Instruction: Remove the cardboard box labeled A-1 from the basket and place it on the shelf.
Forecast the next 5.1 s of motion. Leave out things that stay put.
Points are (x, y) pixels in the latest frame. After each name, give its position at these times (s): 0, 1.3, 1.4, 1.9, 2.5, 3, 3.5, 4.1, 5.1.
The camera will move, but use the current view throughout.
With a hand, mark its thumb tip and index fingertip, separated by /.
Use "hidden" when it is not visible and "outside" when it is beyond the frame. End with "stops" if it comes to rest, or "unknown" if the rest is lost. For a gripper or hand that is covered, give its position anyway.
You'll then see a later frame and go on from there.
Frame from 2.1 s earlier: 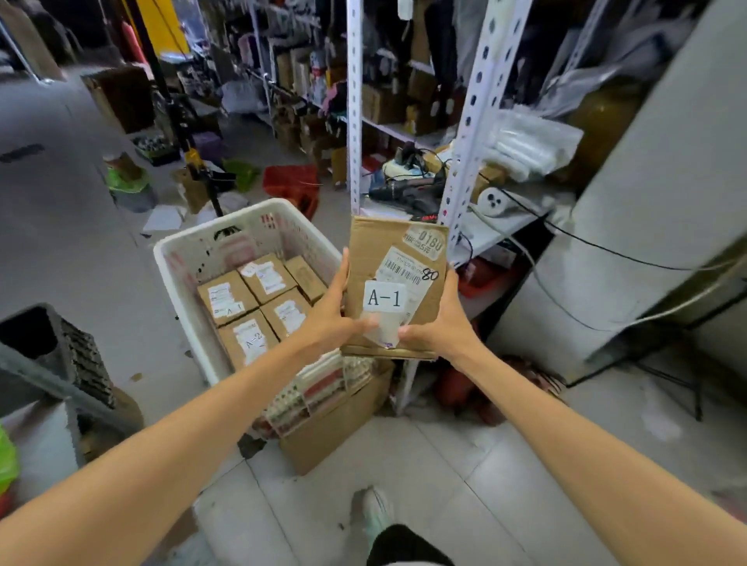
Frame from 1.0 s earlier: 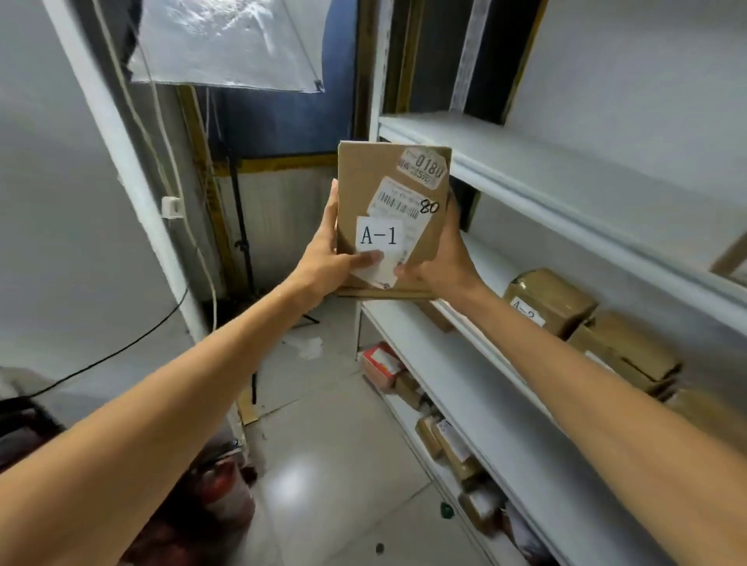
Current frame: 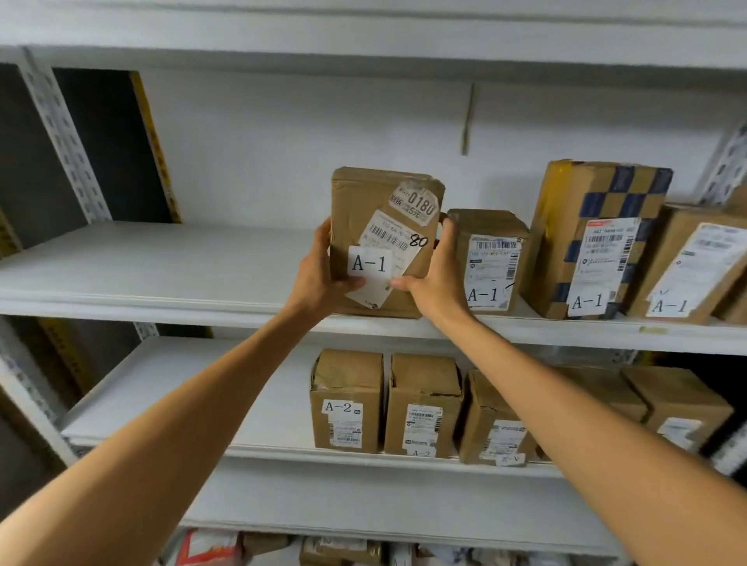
left hand: (362, 280)/(340, 221) (282, 336)/(281, 315) (238, 353)/(240, 331) outside unknown
right hand: (392, 281)/(431, 222) (343, 335)/(357, 295) (305, 350)/(309, 313) outside unknown

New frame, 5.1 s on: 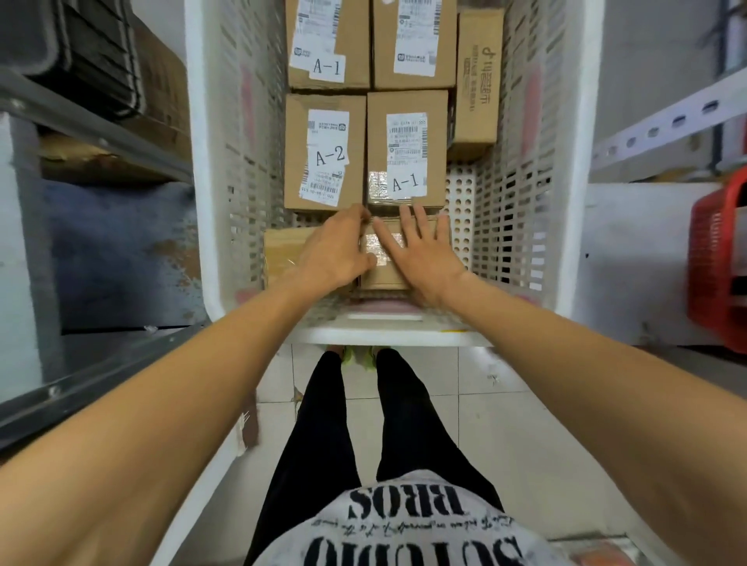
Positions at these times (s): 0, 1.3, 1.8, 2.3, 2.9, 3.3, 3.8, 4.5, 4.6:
A-1 cardboard box with torn bottom edge: (394, 254) hidden hidden hidden hidden outside outside hidden hidden

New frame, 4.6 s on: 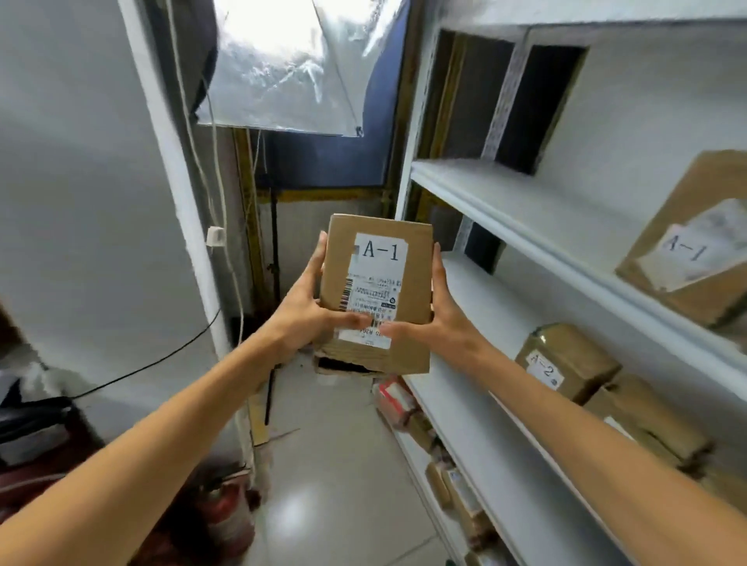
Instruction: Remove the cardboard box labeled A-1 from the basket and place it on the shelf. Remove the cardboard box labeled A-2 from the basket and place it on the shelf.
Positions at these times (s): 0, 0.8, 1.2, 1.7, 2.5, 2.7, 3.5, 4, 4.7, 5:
A-1 cardboard box with torn bottom edge: (376, 293) (544, 166) (578, 170) (588, 185) (595, 186) (593, 185) (575, 191) hidden hidden hidden
left hand: (369, 321)/(326, 230) (520, 183)/(526, 108) (554, 189)/(566, 123) (561, 206)/(576, 144) (566, 209)/(577, 150) (552, 211)/(562, 169) (376, 241)/(377, 228) (188, 405)/(173, 389) unknown
right hand: (375, 323)/(434, 239) (527, 191)/(619, 140) (559, 200)/(653, 145) (566, 215)/(659, 165) (572, 217)/(659, 167) (567, 234)/(616, 183) (390, 245)/(395, 229) (227, 378)/(208, 355) unknown

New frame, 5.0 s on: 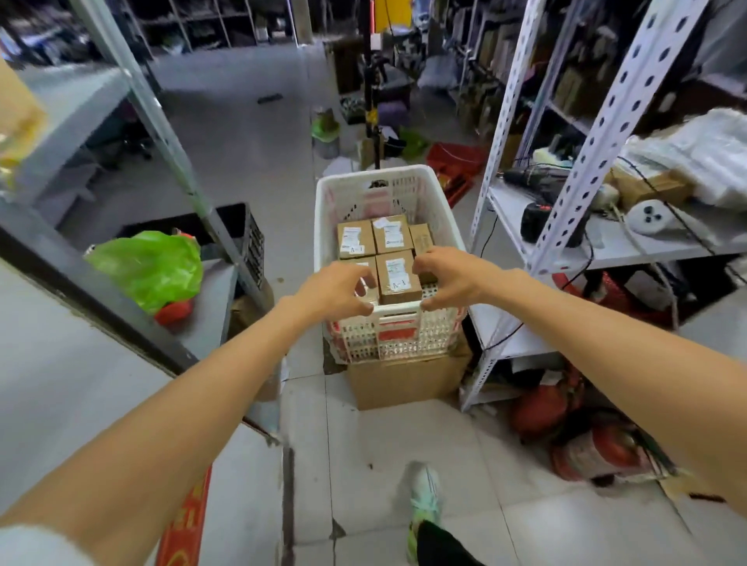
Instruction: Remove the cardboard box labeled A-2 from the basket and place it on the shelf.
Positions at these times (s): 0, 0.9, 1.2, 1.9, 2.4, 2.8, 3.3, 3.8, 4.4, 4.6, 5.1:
taped A-2 cardboard box: hidden (355, 310) (355, 310) (348, 312) (379, 256) (371, 180) (367, 112) (368, 70) (381, 84) (384, 87) (377, 104)
left hand: (375, 308)/(375, 287) (346, 258)/(349, 250) (346, 274)/(350, 266) (349, 280)/(351, 274) (370, 243)/(370, 235) (374, 166)/(373, 146) (358, 109)/(323, 103) (368, 73)/(365, 82) (389, 97)/(342, 54) (391, 102)/(343, 63) (380, 121)/(331, 75)
right hand: (418, 302)/(412, 269) (378, 252)/(375, 235) (369, 280)/(367, 266) (370, 324)/(354, 294) (390, 258)/(389, 242) (388, 166)/(387, 166) (388, 104)/(400, 117) (384, 76)/(409, 88) (386, 99)/(399, 70) (389, 99)/(396, 67) (381, 123)/(398, 79)

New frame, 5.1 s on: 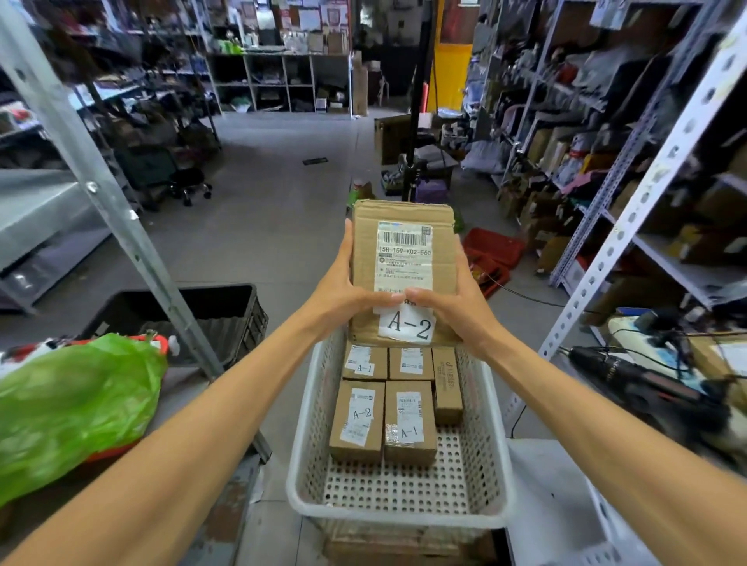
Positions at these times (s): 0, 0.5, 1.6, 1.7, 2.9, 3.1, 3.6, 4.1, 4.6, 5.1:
taped A-2 cardboard box: (404, 273) (429, 351) hidden hidden hidden hidden hidden hidden hidden hidden
left hand: (403, 300)/(347, 221) (417, 389)/(392, 276) unknown
right hand: (407, 297)/(438, 238) (432, 378)/(510, 315) unknown

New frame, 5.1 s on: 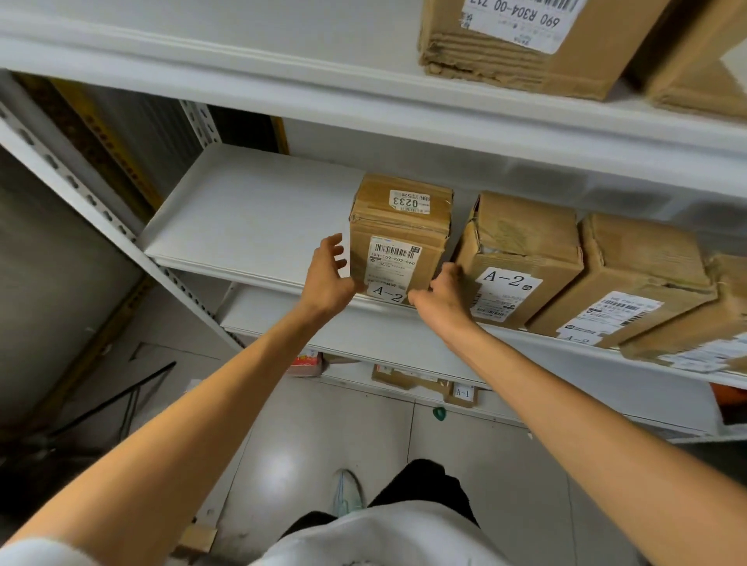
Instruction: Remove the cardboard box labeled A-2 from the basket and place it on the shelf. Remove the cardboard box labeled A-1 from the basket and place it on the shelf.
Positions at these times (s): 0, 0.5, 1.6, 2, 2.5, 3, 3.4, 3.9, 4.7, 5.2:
left hand: (370, 284)/(340, 236) (317, 340)/(302, 309) unknown
right hand: (409, 300)/(438, 266) (342, 308)/(337, 289) unknown

